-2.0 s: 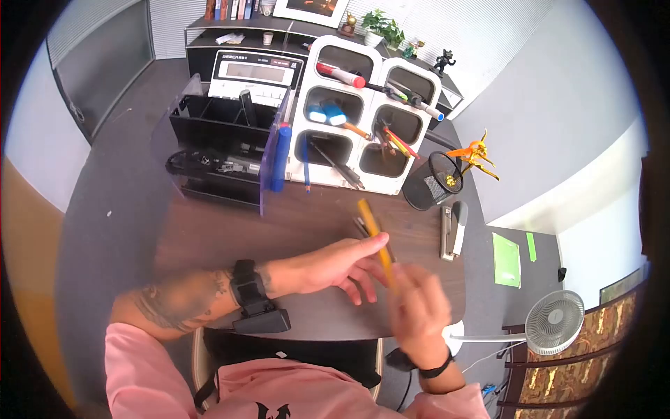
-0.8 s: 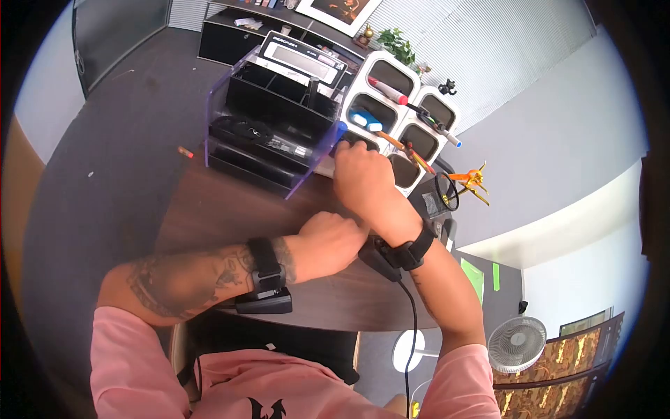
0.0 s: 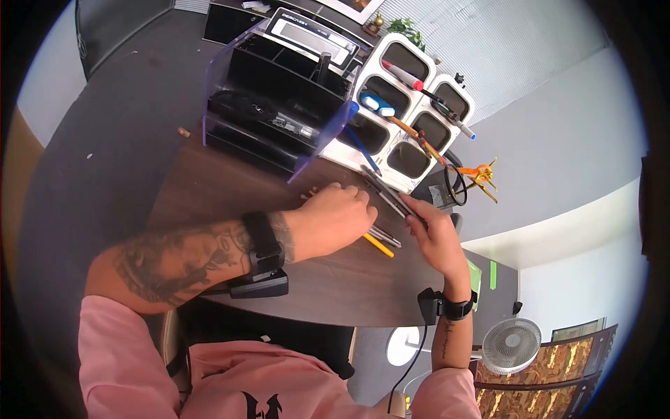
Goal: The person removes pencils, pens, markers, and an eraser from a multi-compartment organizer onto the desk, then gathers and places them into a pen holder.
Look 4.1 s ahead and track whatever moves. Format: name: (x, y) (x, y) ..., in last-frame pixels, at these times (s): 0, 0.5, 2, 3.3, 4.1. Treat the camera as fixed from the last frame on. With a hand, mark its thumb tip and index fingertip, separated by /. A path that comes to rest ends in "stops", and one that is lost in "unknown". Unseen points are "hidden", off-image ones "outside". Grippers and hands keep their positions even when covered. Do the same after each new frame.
bunch of gray and dark pencils: (392, 195) (384, 210) stops
blue pencil: (362, 150) (364, 148) (375, 192) stops
bunch of colored pencils: (430, 148) (430, 148) (430, 148) hidden (421, 130)
left hand: (349, 222)/(352, 217) (351, 219)/(356, 211) (341, 214)/(359, 202) stops
right hand: (411, 220)/(403, 197) (388, 184)/(389, 171) (388, 195)/(385, 190) (418, 142)/(420, 133) (425, 142)/(423, 134)

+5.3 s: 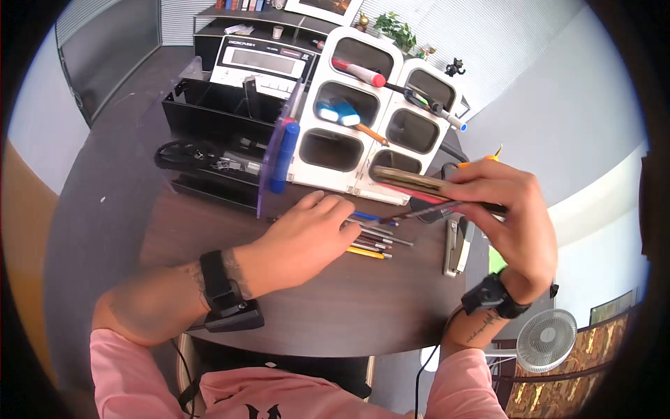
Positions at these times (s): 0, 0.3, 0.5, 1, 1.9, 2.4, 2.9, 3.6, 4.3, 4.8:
orange-yellow pencil: (353, 250) (353, 250) (353, 250) (353, 250) (353, 250) (353, 250) (353, 250) (353, 250) (352, 260) (342, 280)
bunch of colored pencils: (434, 192) (407, 182) (366, 195) (342, 206) (363, 214) stops
bunch of white and black markers: (435, 108) (435, 108) (435, 108) (435, 108) (435, 108) (435, 108) (435, 108) (435, 108) (435, 108) (455, 121)
left hand: (333, 252)/(342, 232) (322, 249)/(327, 240) (327, 251)/(333, 242) (328, 240)/(335, 228) (338, 245)/(339, 233) (339, 244)/(338, 229) (340, 245)/(340, 230) (337, 245)/(338, 229) (331, 280)/(337, 262) (286, 373)/(288, 349)
right hand: (463, 206)/(449, 185) (432, 187)/(421, 168) (397, 196)/(384, 182) (374, 203)/(363, 196) (416, 115)/(427, 99) unknown

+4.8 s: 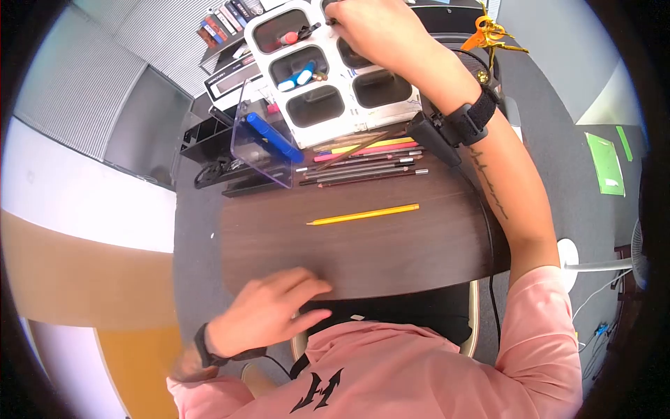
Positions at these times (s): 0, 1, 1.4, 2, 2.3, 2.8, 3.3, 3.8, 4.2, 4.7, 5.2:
orange-yellow pencil: (363, 215) (371, 185) (352, 183) (352, 183) (352, 183) (352, 183) (352, 183) (352, 183) (352, 183) hidden hidden
bunch of colored pencils: (358, 148) (358, 148) (358, 148) (358, 148) (358, 148) (358, 148) (375, 162) (374, 176) (271, 65) (371, 81) (336, 113)
bunch of white and black markers: (371, 14) (419, 9) (351, 136) (348, 156) (369, 162) (378, 168) (381, 175) (382, 185) (291, 60) (367, 112) (323, 160)
black mesh pen holder: (471, 75) (471, 75) (471, 75) (471, 75) (471, 75) (453, 87) (461, 109) (480, 171) (378, 194) (354, 196) (354, 196)
left hand: (324, 314)/(321, 291) (380, 220)/(380, 198) (370, 216)/(372, 196) (365, 209)/(367, 190) (355, 190)/(357, 157) (358, 189)/(355, 144) (359, 198)/(355, 167) (360, 191)/(357, 173) (310, 116)/(289, 81) (371, 156)/(353, 110) (349, 159)/(332, 126)
right hand: (345, 24)/(350, 21) outside (382, 111)/(375, 104) (385, 164)/(373, 131) (385, 181)/(368, 139) (447, 95)/(445, 75) (481, 117)/(475, 103) (514, 201)/(509, 187) (415, 220)/(399, 210) (412, 182)/(412, 164) (385, 163)/(375, 135)

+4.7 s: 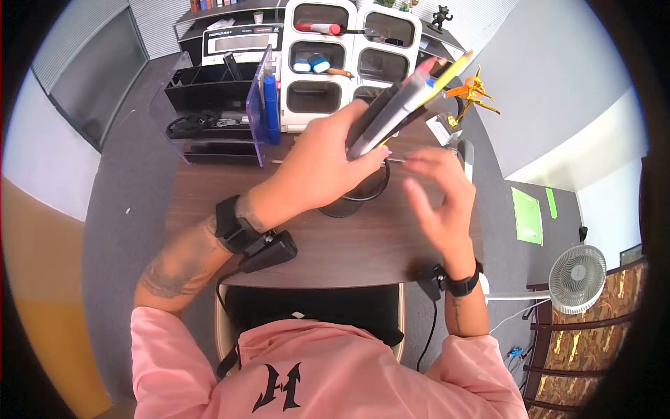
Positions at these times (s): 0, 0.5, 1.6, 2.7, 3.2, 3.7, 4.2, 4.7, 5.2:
orange-yellow pencil: hidden hidden hidden hidden (430, 142) (417, 163) (406, 158) (419, 170) (393, 174)
bunch of colored pencils: (411, 96) (364, 110) (349, 136) (370, 177) stops
bunch of white and black markers: (387, 117) (328, 146) (309, 148) (317, 169) stops
left hand: (381, 153)/(372, 112) (350, 152)/(343, 119) (339, 159)/(338, 129) (369, 187)/(366, 117) (377, 207)/(368, 115) (371, 191)/(347, 105) (373, 191)/(343, 96) (374, 196)/(354, 107) (371, 196)/(356, 114)
right hand: (402, 184)/(409, 169) (359, 167)/(358, 140) (341, 164)/(338, 146) (361, 184)/(354, 165) (451, 160)/(448, 140) (460, 146)/(447, 132) (439, 124)/(419, 116) (440, 142)/(418, 132) (412, 134)/(371, 112)

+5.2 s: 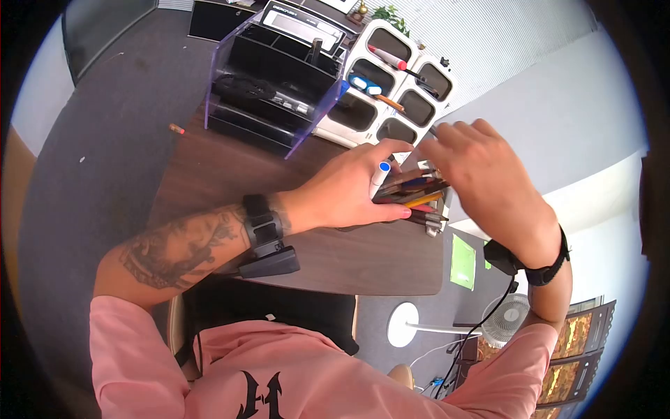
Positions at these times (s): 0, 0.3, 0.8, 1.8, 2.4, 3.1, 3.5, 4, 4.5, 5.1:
pair of dark pens: (427, 87) (427, 87) (427, 87) (428, 87) (481, 101) (417, 183) stops
red-capped marker with thin black pen: (388, 58) (388, 58) (388, 58) (388, 58) (388, 58) (388, 58) (383, 54) (464, 108) (415, 177) (415, 184)
left hand: (400, 214)/(408, 146) (397, 214)/(409, 146) (396, 212)/(410, 147) (396, 209)/(410, 146) (398, 212)/(405, 126) (400, 220)/(407, 128) (402, 220)/(407, 130) (400, 217)/(402, 122) (403, 219)/(408, 137) (400, 218)/(410, 135)
right hand: (450, 177)/(432, 152) (481, 135)/(479, 99) (412, 99)/(428, 85) (417, 89)/(424, 82) (493, 111)/(495, 104) (459, 93)/(452, 90) (392, 74)/(383, 60) (515, 138)/(507, 117) (426, 182)/(408, 168) (397, 72)/(389, 58)

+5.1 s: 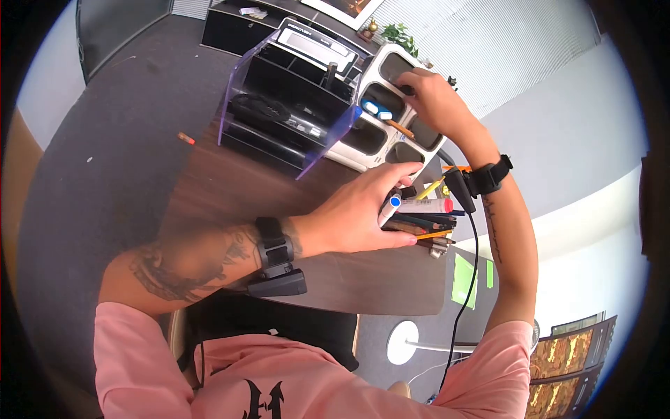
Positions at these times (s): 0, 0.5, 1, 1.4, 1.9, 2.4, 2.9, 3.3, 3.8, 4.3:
black-capped white marker: (407, 90) (451, 180) (408, 195) (408, 195) (408, 195) (408, 195) (408, 195) hidden hidden hidden
blue eraser with orange pencil: (384, 115) (384, 115) (384, 115) (390, 111) (384, 116) (387, 118) (419, 115) (448, 204) (412, 202) (412, 202)
left hand: (407, 243)/(419, 162) (408, 243)/(414, 156) (405, 242)/(418, 162) (407, 242)/(419, 166) (405, 243)/(420, 166) (405, 243)/(422, 167) (413, 245)/(416, 150) (400, 176)/(402, 134) (394, 168)/(402, 151) (383, 152)/(397, 145)
right hand: (407, 97)/(401, 83) (485, 181)/(475, 164) (413, 122)/(413, 104) (395, 122)/(383, 108) (386, 136)/(380, 106) (384, 132)/(380, 115) (437, 119)/(431, 109) (476, 211)/(466, 203) (418, 154)/(409, 165) (374, 131)/(380, 116)

